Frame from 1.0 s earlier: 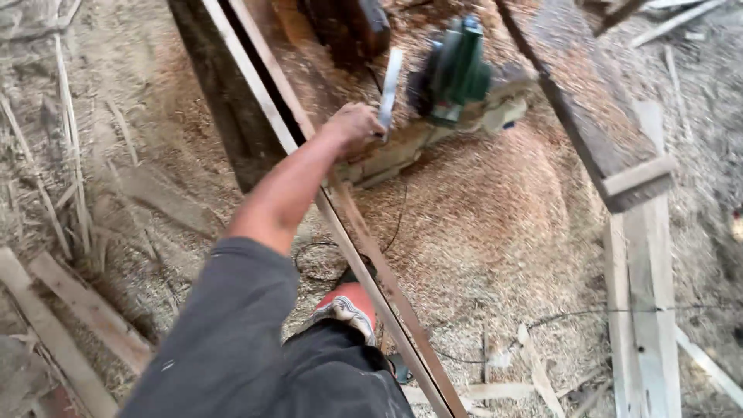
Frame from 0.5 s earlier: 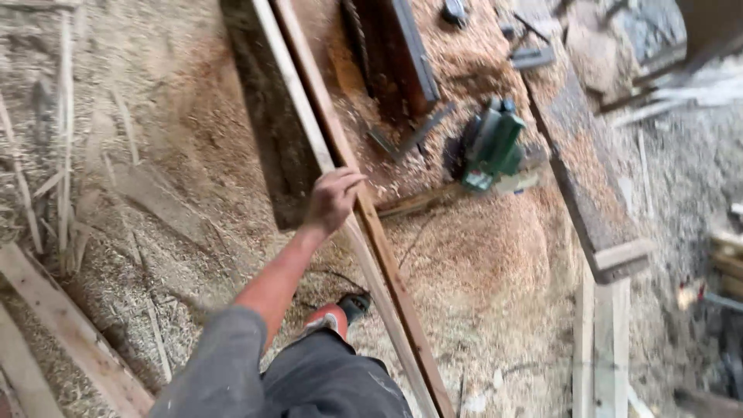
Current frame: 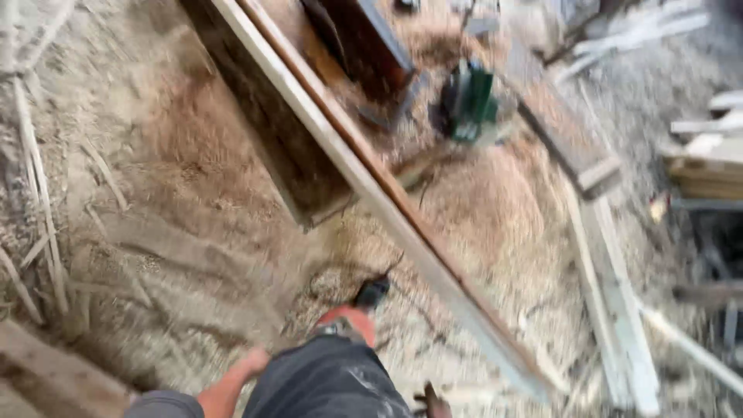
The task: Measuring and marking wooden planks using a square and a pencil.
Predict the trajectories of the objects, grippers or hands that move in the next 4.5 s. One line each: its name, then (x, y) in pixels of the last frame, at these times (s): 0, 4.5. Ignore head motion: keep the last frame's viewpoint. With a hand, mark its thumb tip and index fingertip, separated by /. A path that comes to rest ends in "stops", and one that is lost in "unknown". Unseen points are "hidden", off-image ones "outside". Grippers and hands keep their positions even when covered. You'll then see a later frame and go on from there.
black tape measure with green blade: (406, 3) (401, 273)
left hand: (283, 346)/(280, 337) (295, 32)/(314, 25)
right hand: (416, 385)/(426, 384) (396, 249)/(384, 241)

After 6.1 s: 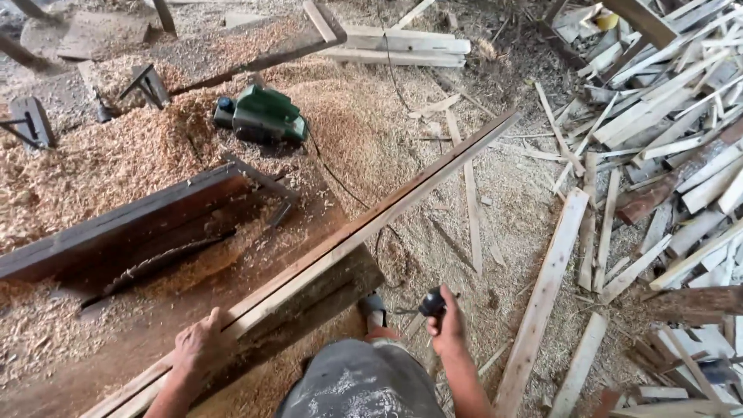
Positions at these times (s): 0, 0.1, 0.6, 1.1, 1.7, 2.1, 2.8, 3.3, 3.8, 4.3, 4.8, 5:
black tape measure with green blade: (433, 303) (422, 308) (415, 315) (394, 327) (326, 346) (341, 333) (319, 302) (336, 266) (336, 260) (326, 260) (335, 265) (337, 262)
left hand: (230, 334)/(223, 321) (231, 324)/(224, 312) (234, 342)/(220, 320) (231, 344)/(218, 314) (312, 355)/(327, 334) (359, 343)/(331, 302) (314, 313)/(305, 311) (340, 266)/(327, 273) (340, 262)/(327, 269) (348, 248)/(333, 247) (357, 248)/(343, 256) (358, 247)/(343, 256)
right hand: (446, 288)/(435, 296) (433, 286)/(424, 296) (419, 302)/(418, 304) (401, 311)/(384, 303) (326, 367)/(321, 334) (350, 322)/(350, 317) (505, 143)/(501, 147) (493, 135)/(494, 141) (493, 135)/(501, 142) (490, 140)/(489, 154) (495, 133)/(498, 138) (499, 133)/(500, 138)

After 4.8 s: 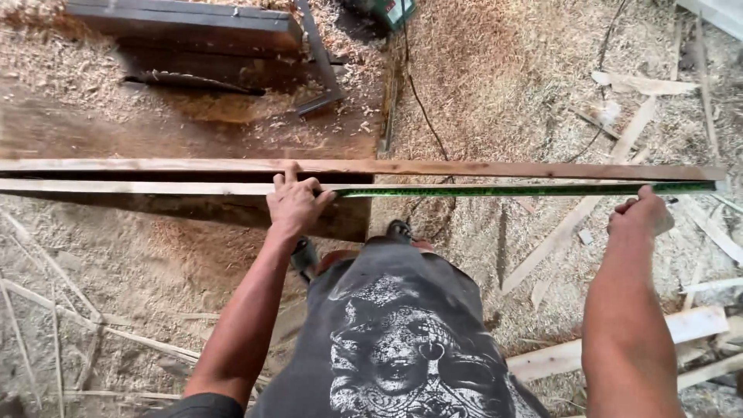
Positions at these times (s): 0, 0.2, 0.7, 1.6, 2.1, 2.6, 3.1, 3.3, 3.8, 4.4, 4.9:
black tape measure with green blade: (313, 194) (315, 193) (314, 196) (321, 200) (200, 202) (99, 190) (97, 189) (92, 190) (100, 197) (114, 193) outside
left hand: (335, 197)/(319, 193) (336, 196)/(319, 193) (335, 198)/(318, 194) (324, 200)/(320, 195) (195, 204)/(191, 199) (110, 192)/(100, 187) (108, 191)/(101, 186) (109, 192)/(100, 187) (97, 189)/(99, 185) (93, 185)/(107, 182) outside
right hand: (646, 185)/(642, 193) (649, 189)/(640, 197) (650, 188)/(624, 202) (361, 206)/(348, 186) (364, 202)/(359, 190) (364, 201)/(359, 190) (365, 198)/(361, 190) (327, 200)/(321, 187) (178, 210)/(169, 194) (157, 210)/(159, 194) (187, 201)/(194, 192)

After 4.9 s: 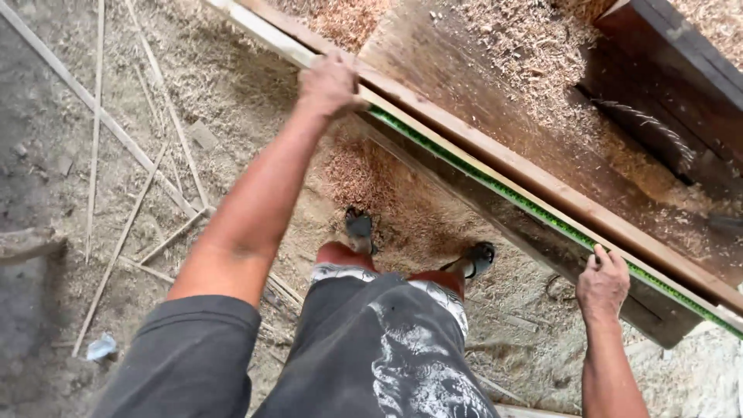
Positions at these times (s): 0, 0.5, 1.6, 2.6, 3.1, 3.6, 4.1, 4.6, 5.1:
black tape measure with green blade: (344, 95) (315, 79) (322, 87) (249, 32) outside outside outside outside outside
left hand: (368, 112)/(350, 100) (339, 93)/(324, 79) (328, 89)/(319, 74) (261, 46)/(258, 37) outside outside outside outside outside
right hand: (594, 256)/(597, 248) (593, 256)/(599, 245) (417, 162)/(439, 141) (405, 163)/(417, 134) (412, 165)/(421, 137) (406, 166)/(418, 138) (411, 168)/(428, 133) (436, 166)/(436, 145) (433, 164)/(434, 144)

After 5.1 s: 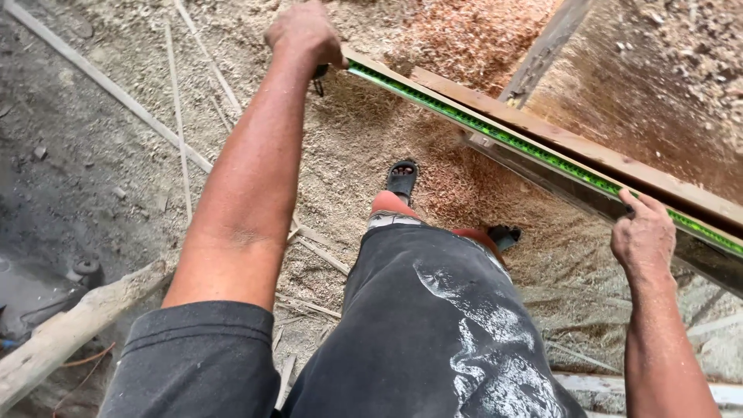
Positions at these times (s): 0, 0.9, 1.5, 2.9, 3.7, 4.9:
black tape measure with green blade: (319, 63) (314, 63) (315, 62) (315, 66) (335, 63) (367, 68)
left hand: (343, 64)/(311, 47) (346, 62)/(323, 54) (343, 59)/(325, 48) (340, 59)/(316, 55) (361, 69)/(334, 63) (388, 83)/(374, 74)
right hand: (630, 220)/(625, 196) (630, 219)/(623, 190) (624, 219)/(619, 188) (610, 228)/(622, 191) (612, 231)/(621, 195) (616, 231)/(623, 198)

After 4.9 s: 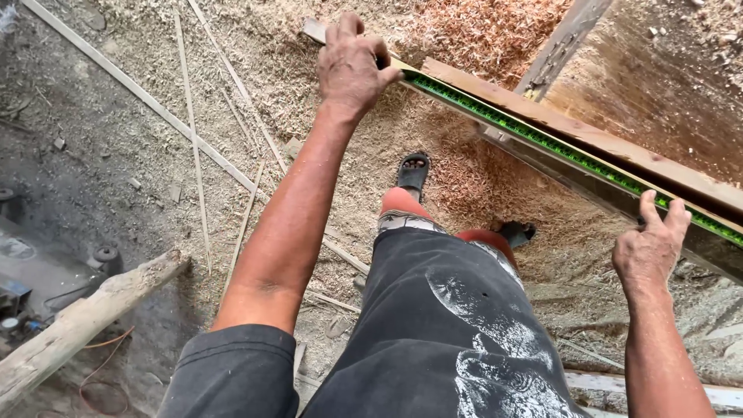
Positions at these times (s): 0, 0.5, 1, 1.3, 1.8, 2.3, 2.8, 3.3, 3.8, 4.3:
black tape measure with green blade: (377, 60) (382, 65) (381, 60) (381, 63) (398, 72) (420, 82) stops
gray pen with black end: hidden hidden hidden hidden hidden hidden hidden (579, 199) (519, 146) (503, 140)
left hand: (399, 76)/(383, 67) (405, 81)/(392, 71) (403, 82)/(390, 68) (405, 82)/(390, 69) (421, 91)/(406, 77) (449, 103)/(429, 86) (450, 104)/(423, 79) (449, 102)/(423, 78) (444, 102)/(422, 74) (441, 100)/(421, 72)
right hand: (640, 234)/(649, 198) (642, 232)/(649, 198) (641, 230)/(649, 192) (638, 230)/(648, 194) (641, 230)/(647, 196) (641, 228)/(647, 196) (634, 214)/(650, 193) (623, 171)/(579, 180) (497, 130)/(500, 128) (482, 128)/(487, 124)

